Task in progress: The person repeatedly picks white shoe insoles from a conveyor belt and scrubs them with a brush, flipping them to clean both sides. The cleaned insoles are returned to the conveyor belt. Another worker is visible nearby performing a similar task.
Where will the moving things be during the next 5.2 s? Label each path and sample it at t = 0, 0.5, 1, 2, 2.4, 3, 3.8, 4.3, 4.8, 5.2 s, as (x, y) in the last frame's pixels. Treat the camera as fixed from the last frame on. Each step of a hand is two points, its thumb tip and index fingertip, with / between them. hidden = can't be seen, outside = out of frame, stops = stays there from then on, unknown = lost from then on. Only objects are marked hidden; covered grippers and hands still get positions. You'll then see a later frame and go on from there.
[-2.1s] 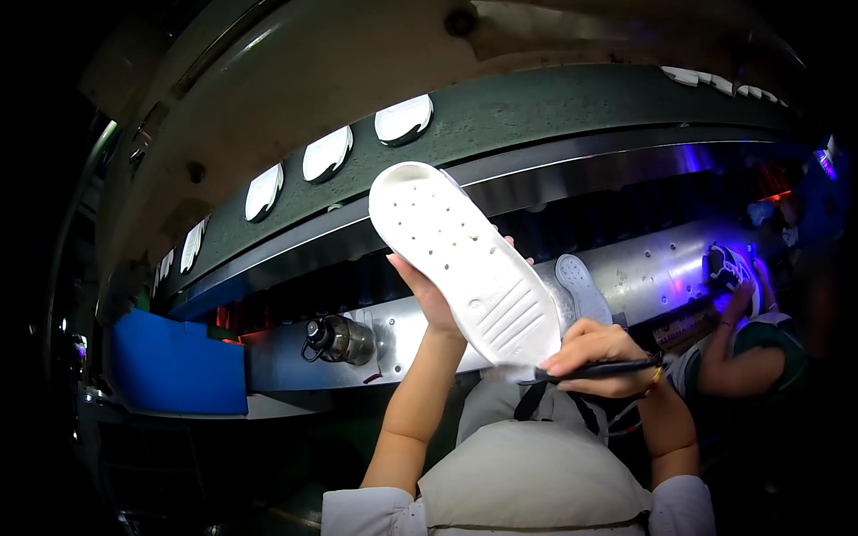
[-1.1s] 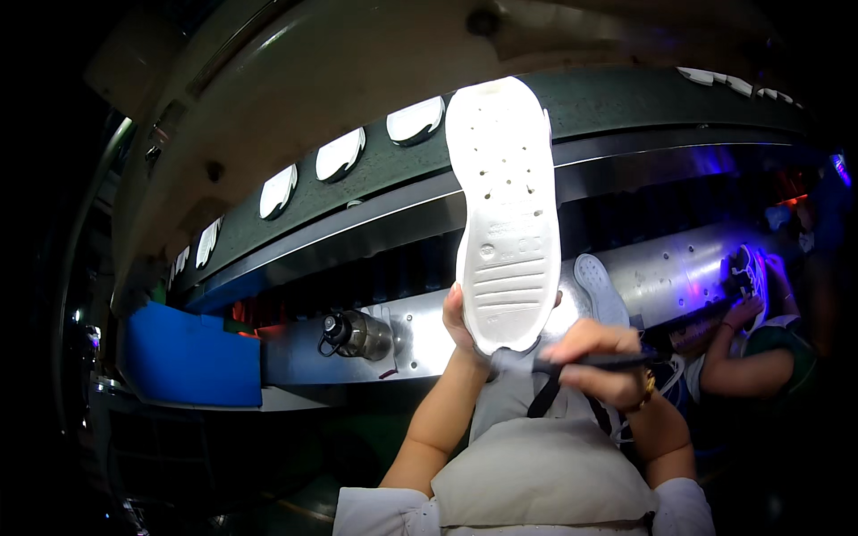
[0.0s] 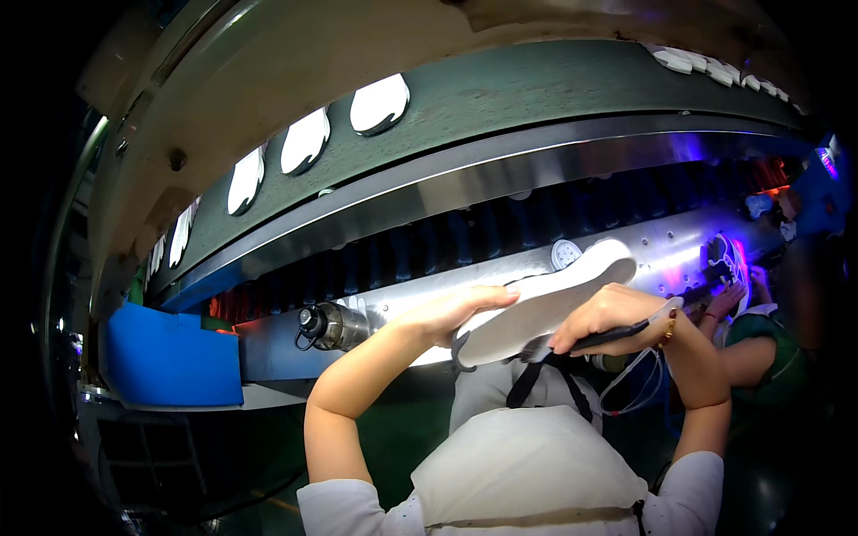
black-handled brush: (597, 339) (608, 313) (613, 315) (611, 304) (607, 300) (649, 282) (640, 262) (661, 237) (582, 217) (522, 230)
white shoe sole with black toe: (543, 307) (537, 305) (527, 297) (485, 122) hidden hidden hidden hidden (450, 91) (450, 91)
white shoe sole with black toe: (673, 60) (673, 60) (673, 60) hidden hidden hidden (639, 71) (566, 131) (535, 229) (505, 247)
left hand: (520, 290)/(522, 303) (492, 295)/(500, 306) (479, 294)/(500, 300) (437, 120)/(482, 94) (523, 107)/(537, 108) (657, 88)/(642, 87) (576, 143)/(560, 139) (498, 247)/(525, 203) (471, 237)/(540, 228) (463, 260)/(509, 241)
right hand: (580, 355)/(566, 349) (598, 330)/(587, 319) (600, 332)/(590, 316) (640, 302)/(630, 303) (625, 301)/(620, 300) (665, 288)/(663, 285) (654, 262)/(650, 257) (667, 244)/(668, 229) (583, 218)/(575, 204) (509, 232)/(508, 219)

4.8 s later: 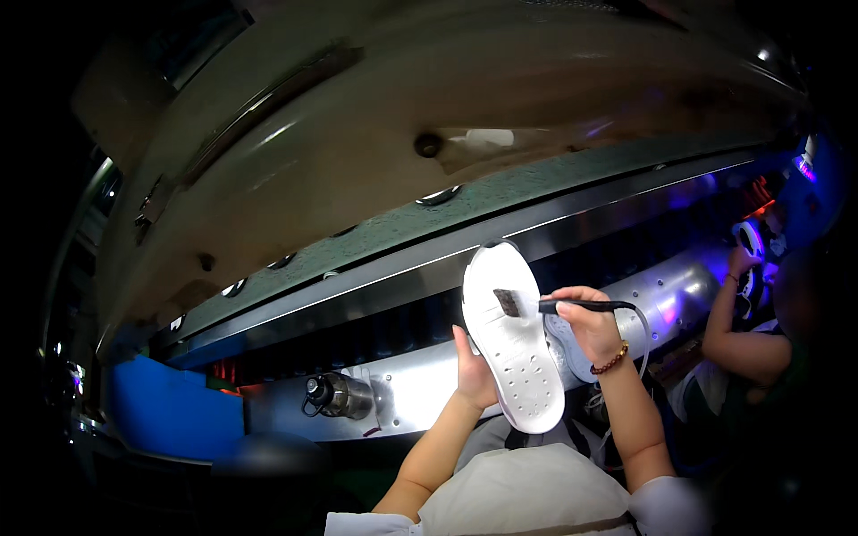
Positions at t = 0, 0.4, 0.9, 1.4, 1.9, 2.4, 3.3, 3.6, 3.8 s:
black-handled brush: (560, 306) (502, 324) (552, 312) (566, 396) (572, 364) (577, 325) (579, 329) (567, 355) (588, 366)
white shoe sole with black toe: (513, 338) (490, 350) (509, 350) (512, 329) (475, 287) (471, 248) (492, 223) (496, 231) (503, 236)
left hand: (453, 327)/(519, 314) (446, 350)/(489, 327) (456, 339)/(510, 317) (449, 323)/(513, 299) (398, 308)/(480, 260) (395, 273)/(462, 228) (430, 287)/(502, 251) (433, 287)/(504, 252) (436, 292)/(508, 257)
right hand: (561, 307)/(553, 293) (489, 327)/(488, 314) (535, 334)/(531, 320) (551, 412)/(539, 401) (560, 379)/(553, 365) (570, 344)/(563, 322) (580, 348)/(570, 332) (545, 371)/(538, 355) (568, 390)/(557, 375)

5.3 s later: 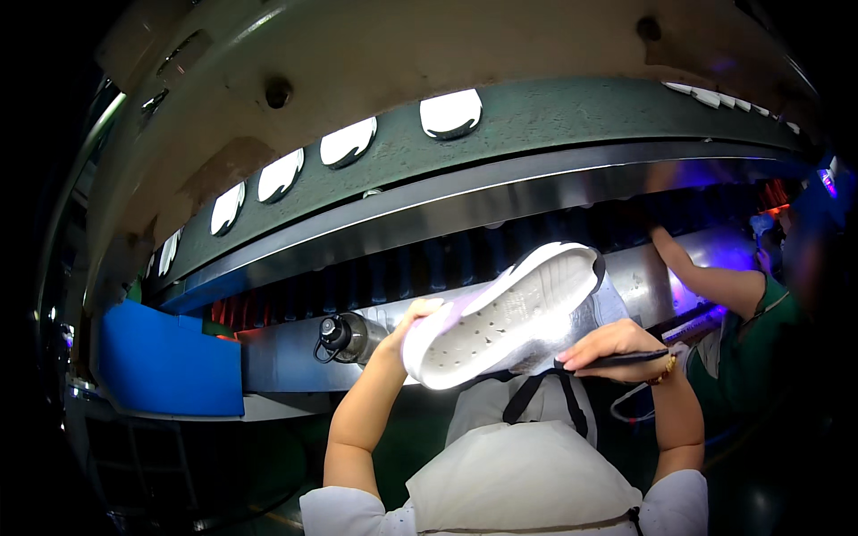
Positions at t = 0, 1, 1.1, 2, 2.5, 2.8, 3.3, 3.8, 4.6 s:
black-handled brush: (593, 362) (564, 411) (591, 384) (640, 311) (623, 326) (635, 318) (662, 330) (660, 332) (666, 299)
white shoe sole with black toe: (503, 318) (470, 313) (480, 312) (557, 216) (547, 211) (575, 209) (615, 274) (600, 297) (575, 298)
left hand: (426, 291)/(464, 303) (408, 300)/(474, 266) (414, 300)/(480, 261) (463, 298)/(558, 230) (492, 278)/(551, 231) (521, 274)/(550, 248) (581, 275)/(584, 287) (578, 294)/(572, 302) (541, 298)/(540, 304)
right hand: (582, 376)/(571, 366) (553, 408)/(548, 401) (568, 389)/(562, 380) (639, 322)/(635, 302) (608, 342)/(604, 324) (621, 339)/(615, 325) (642, 353)/(637, 342) (650, 343)/(637, 340) (657, 313)/(647, 303)

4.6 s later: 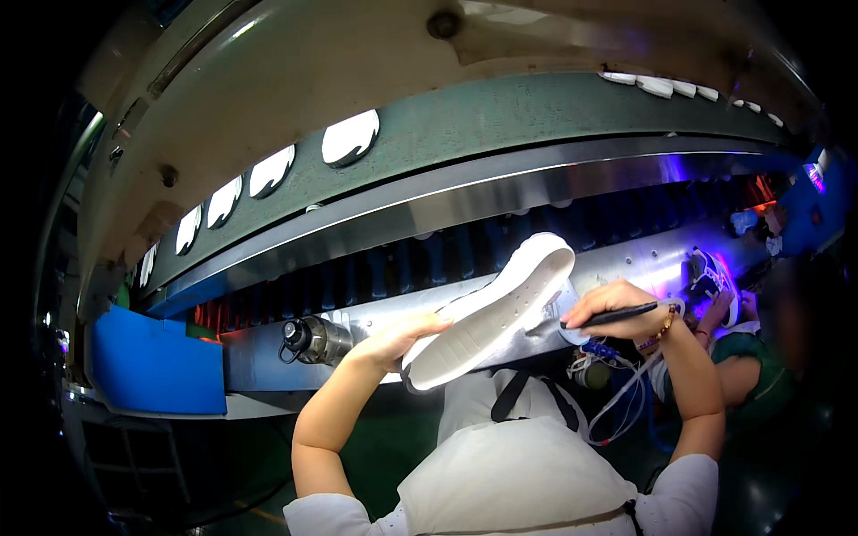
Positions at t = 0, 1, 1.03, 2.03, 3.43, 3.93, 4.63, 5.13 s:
black-handled brush: (595, 319) (551, 305) (551, 302) (554, 324) (581, 296) (594, 295) (598, 303) (593, 304)
white shoe sole with black toe: (492, 316) (506, 305) (505, 305) (488, 316) hidden hidden (435, 108) (435, 108)
left hand: (447, 318)/(459, 321) (467, 308)/(498, 312) (467, 308)/(499, 313) (441, 329)/(464, 330) (417, 144)/(428, 161) (368, 238)/(452, 193) (363, 267)/(451, 212) (376, 263)/(448, 248)
right hand: (584, 334)/(571, 323) (546, 302)/(542, 297) (545, 299)/(542, 295) (589, 296)/(562, 317) (618, 281)/(592, 291) (629, 284)/(604, 290) (634, 293)/(609, 299) (630, 293)/(605, 299)

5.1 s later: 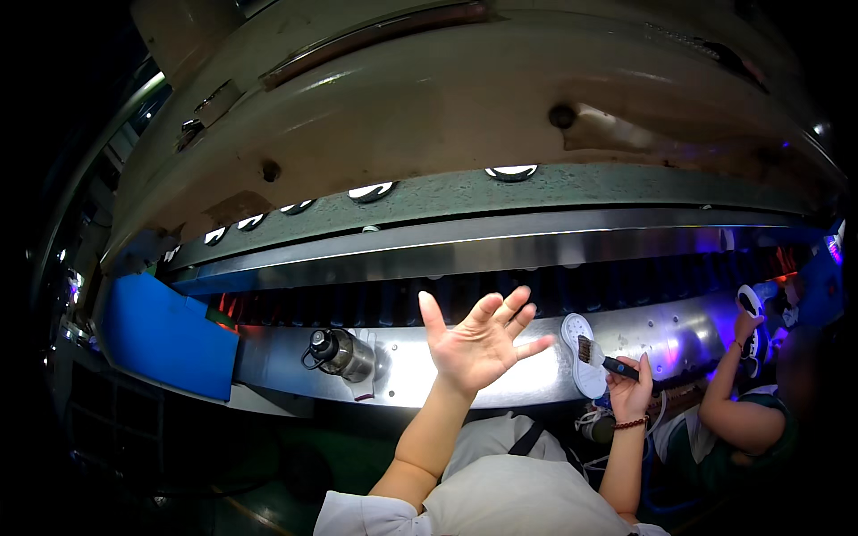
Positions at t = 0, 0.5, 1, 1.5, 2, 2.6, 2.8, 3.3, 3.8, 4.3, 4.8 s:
black-handled brush: (611, 363) (608, 364) (605, 359) (610, 364) (614, 350) (625, 347) (647, 352) (561, 311) (518, 306) (541, 393) (567, 332)
white shoe sole with black toe: hidden hidden hidden hidden (602, 182) (579, 243) (538, 332) (525, 342) (501, 349) (475, 337) (524, 342)
left hand: (420, 296)/(492, 295) (488, 303)/(465, 324) (538, 273)/(508, 277) (610, 195)/(609, 181) (593, 209)/(591, 183) (488, 307)/(526, 284) (473, 312)/(555, 327) (469, 328)/(528, 318) (452, 343)/(499, 323) (432, 331)/(481, 316) (467, 318)/(529, 311)
right hand: (647, 356)/(623, 360) (643, 355)/(620, 361) (640, 353)/(618, 357) (635, 370)/(619, 361) (640, 349)/(617, 345) (626, 351)/(625, 341) (644, 354)/(647, 344) (566, 313)/(562, 303) (505, 308)/(504, 300) (531, 398)/(527, 387) (552, 356)/(548, 340)

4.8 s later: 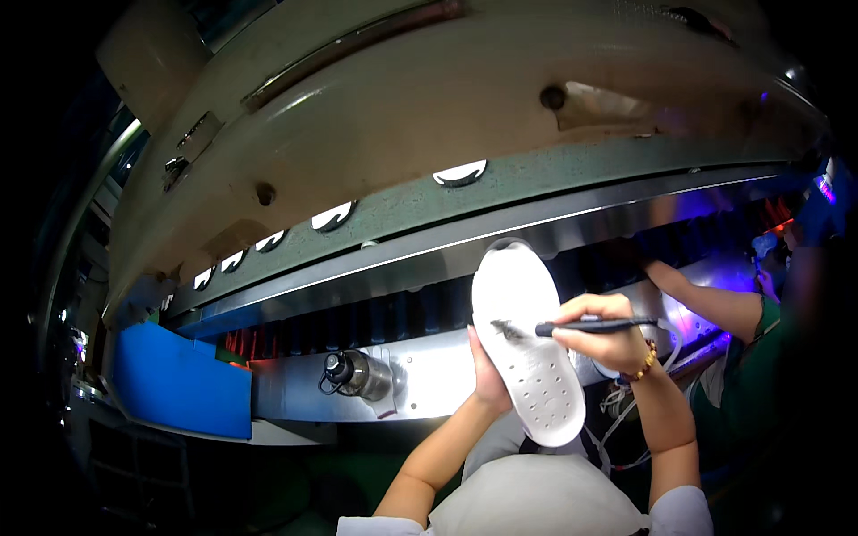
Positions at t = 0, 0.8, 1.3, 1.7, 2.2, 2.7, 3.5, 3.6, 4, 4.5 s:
black-handled brush: (570, 327) (604, 348) (592, 369) (608, 370) (618, 357) (639, 372) (626, 373) (632, 393) (578, 351) (574, 401)
white shoe sole with black toe: (527, 343) (497, 288) (499, 273) (508, 266) (582, 290) (570, 358) (531, 347) (514, 351) (527, 339) (510, 319)
left hand: (465, 326)/(527, 310) (427, 298)/(512, 253) (453, 332)/(534, 273) (464, 319)/(537, 269) (551, 314)/(568, 306) (548, 340)/(567, 351) (459, 305)/(490, 311) (447, 300)/(487, 297) (473, 310)/(537, 294) (449, 306)/(525, 276)
right hand: (558, 353)/(551, 338) (600, 370)/(595, 353) (587, 386)/(583, 369) (596, 389)/(590, 375) (608, 385)/(596, 374) (628, 388)/(613, 383) (619, 387)/(615, 375) (624, 400)/(622, 387) (573, 362)/(572, 351) (564, 410)/(562, 399)

